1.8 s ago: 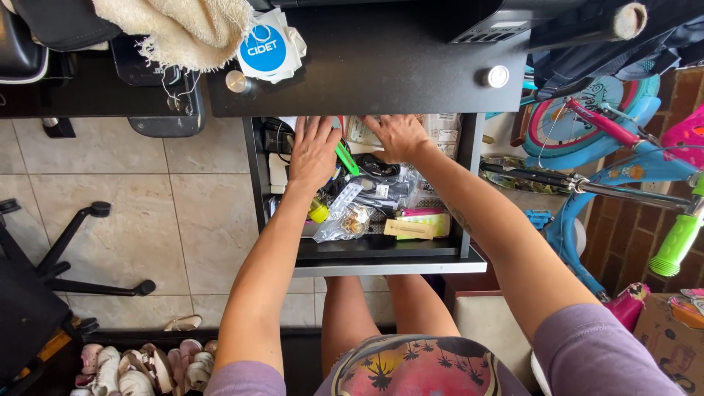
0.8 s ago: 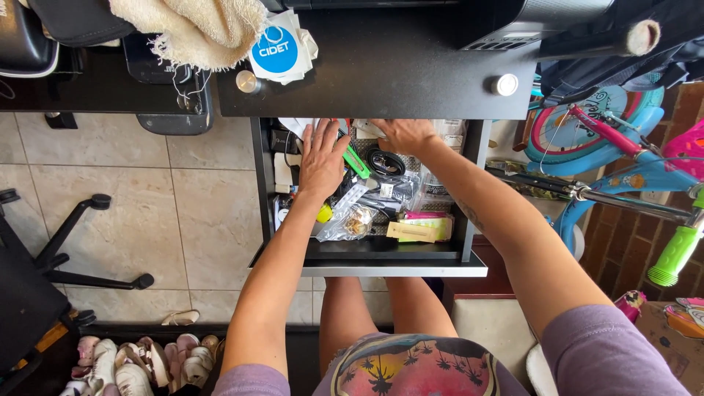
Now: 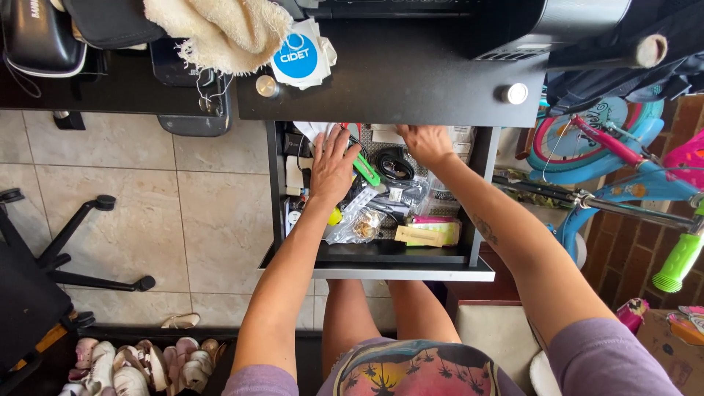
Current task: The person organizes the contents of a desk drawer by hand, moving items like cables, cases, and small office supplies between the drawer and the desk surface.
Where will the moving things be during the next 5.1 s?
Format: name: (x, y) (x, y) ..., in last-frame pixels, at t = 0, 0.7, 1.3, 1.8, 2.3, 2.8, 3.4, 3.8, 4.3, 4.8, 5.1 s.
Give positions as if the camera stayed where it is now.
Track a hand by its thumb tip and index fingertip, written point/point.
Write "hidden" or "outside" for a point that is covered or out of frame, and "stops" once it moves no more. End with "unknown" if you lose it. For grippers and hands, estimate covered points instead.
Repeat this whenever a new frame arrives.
green utility knife: (365, 169) (425, 219) (416, 241) (419, 242) (424, 242) (418, 239) stops
small coiled black cable: (395, 166) (395, 166) (395, 166) (395, 166) (385, 164) (429, 202) (425, 196) stops
clear plastic bag with dark parts: (398, 197) (398, 197) (398, 197) (398, 197) (398, 197) (396, 196) (394, 196) (393, 196) (396, 197) (383, 132) (383, 131)
left hand: (351, 162)/(358, 147) (403, 231)/(409, 218) (403, 243)/(399, 228) (404, 244)/(410, 237) (407, 243)/(408, 234) (417, 196)/(405, 184) (413, 197)/(411, 181) (374, 209)/(381, 172) (381, 196)/(375, 193) (368, 118)/(352, 105) (372, 141)/(354, 115)
right hand: (409, 136)/(408, 132) (443, 238)/(446, 228) (433, 243)/(431, 223) (421, 227)/(430, 217) (393, 170)/(392, 154) (443, 202)/(447, 208) (440, 202)/(439, 196) (393, 208)/(395, 175) (413, 207)/(425, 169) (407, 128)/(414, 129) (402, 127)/(409, 126)

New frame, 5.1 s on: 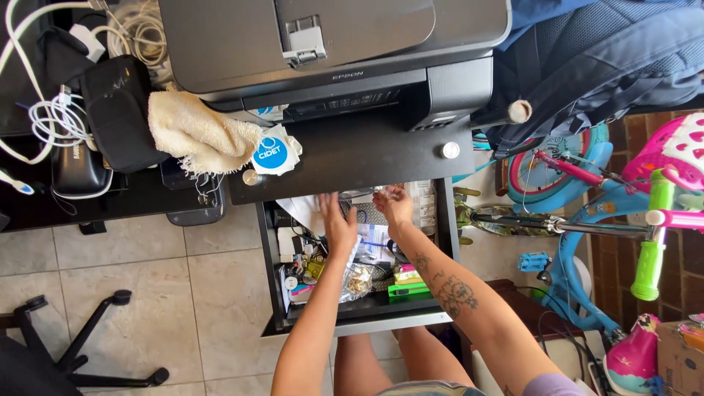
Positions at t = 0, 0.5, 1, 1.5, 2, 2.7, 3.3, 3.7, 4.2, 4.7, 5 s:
white wipe cloth: (301, 211) (301, 211) (301, 211) (301, 211) (300, 210) (375, 270) (403, 327) (412, 304) (419, 307) (438, 198) (434, 156)
left hand: (353, 207)/(335, 188) (361, 209)/(352, 194) (386, 204)/(370, 188) (376, 212)/(373, 183) (309, 249)/(304, 241) (355, 273)/(360, 262) (373, 316)/(366, 323) (376, 289)/(376, 289) (383, 294)/(366, 287) (408, 191)/(399, 180) (397, 184)/(379, 164)
right hand: (380, 191)/(387, 189) (393, 185)/(392, 187) (407, 212)/(412, 183) (405, 213)/(413, 181) (313, 208)/(314, 197) (388, 233)/(376, 243) (433, 320)/(438, 323) (432, 289)/(437, 275) (442, 303)/(454, 279) (465, 191)/(483, 174) (457, 165)/(481, 139)

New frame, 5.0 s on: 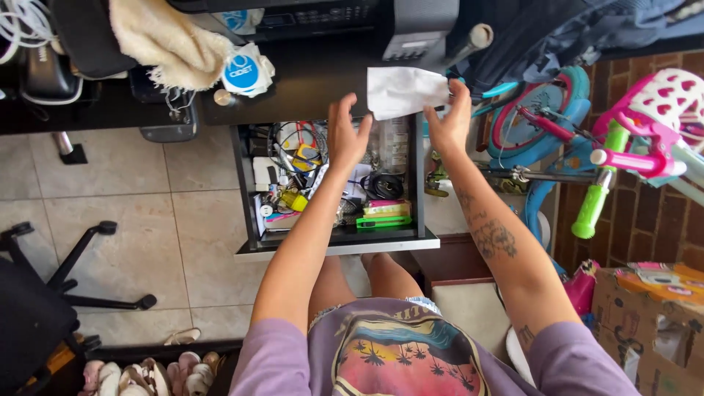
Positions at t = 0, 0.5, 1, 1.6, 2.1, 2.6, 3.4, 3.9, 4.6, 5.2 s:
white wipe cloth: (405, 91) (393, 94) (392, 112) (361, 201) (382, 193) (400, 161) (385, 166) stops
long black USB cable: (299, 146) (299, 146) (299, 146) (299, 146) (299, 146) (299, 146) (293, 156) (285, 188) (279, 201) (256, 191)
left hand: (370, 118)/(353, 97) (349, 174)/(327, 143) (348, 189)/(344, 179) (363, 169)/(367, 171) (389, 222)/(381, 187) (399, 166)/(399, 159) (278, 157)/(278, 155) (234, 168)/(247, 174) (251, 227)/(274, 227) (256, 215)/(260, 216)
right hand: (429, 104)/(453, 78) (385, 149)/(381, 138) (398, 123)/(391, 122) (363, 211)/(364, 201) (385, 197)/(383, 202) (400, 188)/(399, 176) (322, 181)/(325, 158) (299, 173)/(295, 171) (367, 189)/(356, 138) (279, 228)/(293, 227)

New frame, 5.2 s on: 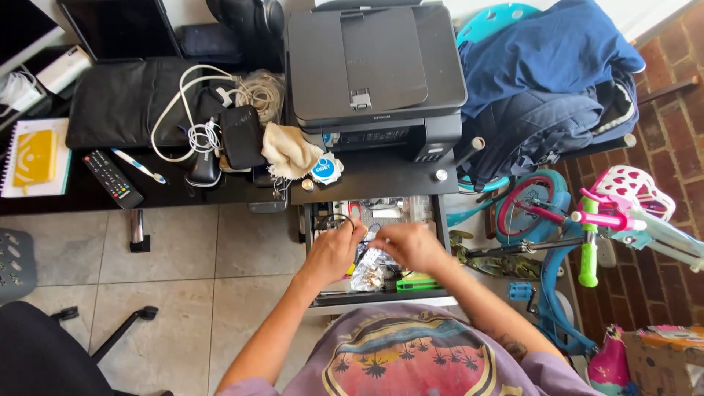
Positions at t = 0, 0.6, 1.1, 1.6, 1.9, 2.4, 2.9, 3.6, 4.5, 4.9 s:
long black USB cable: (350, 228) (358, 249) (326, 232) (324, 224) (330, 226) (315, 224) (340, 230) (360, 248) (354, 246) (348, 242)
left hand: (364, 230)/(361, 235) (358, 243)/(374, 286) (298, 218)/(326, 217) (297, 216)/(325, 241) (298, 225)/(318, 246) (290, 224)/(316, 237) (345, 229)/(359, 236) (347, 239)/(352, 249) (329, 242)/(347, 231) (354, 245)/(346, 256)
right hand: (372, 244)/(379, 246) (376, 221)/(388, 242) (348, 245)/(356, 263) (354, 246)/(357, 271) (364, 227)/(342, 229) (344, 237)/(335, 244) (353, 253)/(370, 246) (346, 254)/(362, 237) (352, 234)/(355, 233) (356, 225)/(355, 233)

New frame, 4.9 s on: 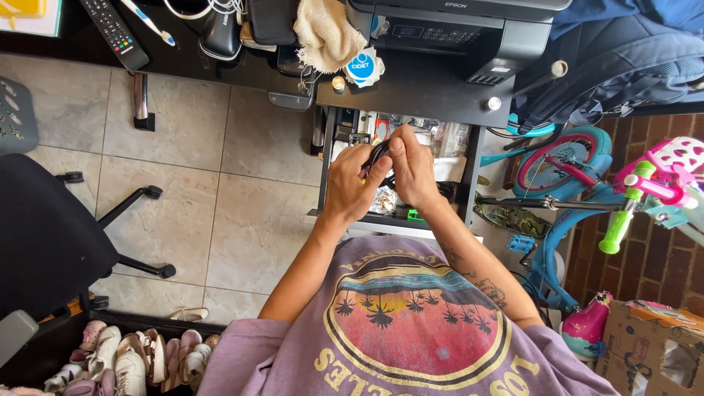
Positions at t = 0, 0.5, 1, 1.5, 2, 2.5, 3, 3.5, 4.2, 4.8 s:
long black USB cable: (380, 157) (365, 174) (398, 176) (437, 194) (446, 192) stops
small black clamp holder: hidden (357, 139) (357, 139) (357, 139) (357, 139) (357, 139) (366, 142) (395, 153) hidden hidden
left hand: (393, 160)/(378, 172) (348, 150)/(355, 154) (399, 181)/(388, 174) (435, 188)/(432, 182) (442, 183)/(440, 177) (362, 184)/(358, 175) (348, 148)/(340, 131) (353, 152)/(351, 131) (356, 142)/(348, 125) (351, 164)/(341, 156)
right hand: (397, 139)/(391, 149) (381, 143)/(371, 164) (418, 158)/(408, 176) (456, 194)/(456, 190) (434, 206)/(437, 191) (389, 168)/(390, 160) (363, 153)/(369, 131) (385, 161)/(403, 151) (376, 143)/(380, 123) (348, 138)/(347, 106)

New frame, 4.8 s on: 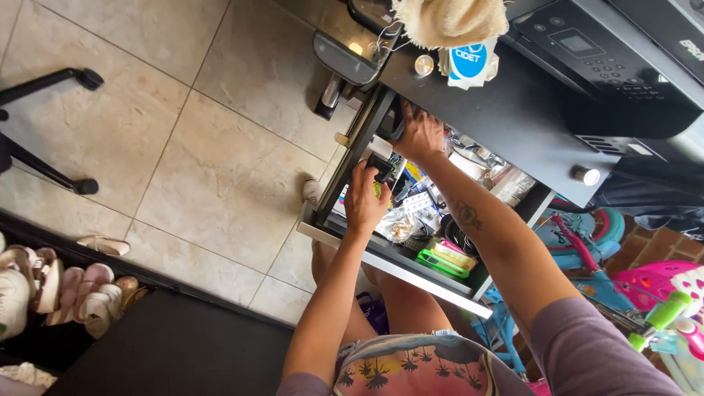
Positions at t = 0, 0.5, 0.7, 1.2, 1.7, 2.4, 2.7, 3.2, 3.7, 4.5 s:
black rounded pocket device: (393, 121) (395, 122) (397, 120) (398, 114) (432, 195) (533, 155) (467, 240) (466, 230) (497, 236) (374, 253)
cream frayed towel: (451, 20) (451, 20) (451, 20) (451, 20) (451, 20) (451, 20) (451, 20) (451, 20) outside (338, 208)
left hand: (383, 185)/(377, 173) (382, 190)/(375, 178) (381, 191)/(374, 178) (380, 196)/(373, 182) (425, 194)/(415, 164) (409, 227)/(402, 209) (468, 224)/(468, 190) (458, 223)/(463, 176) outside (330, 213)/(351, 188)
right hand: (388, 144)/(404, 102) (399, 142)/(406, 110) (398, 157)/(405, 134) (387, 112)/(398, 118) (424, 217)/(435, 200) (530, 167)/(541, 158) (438, 236)/(440, 210) (457, 240)/(442, 204) (531, 234)/(470, 197) (378, 249)/(354, 201)

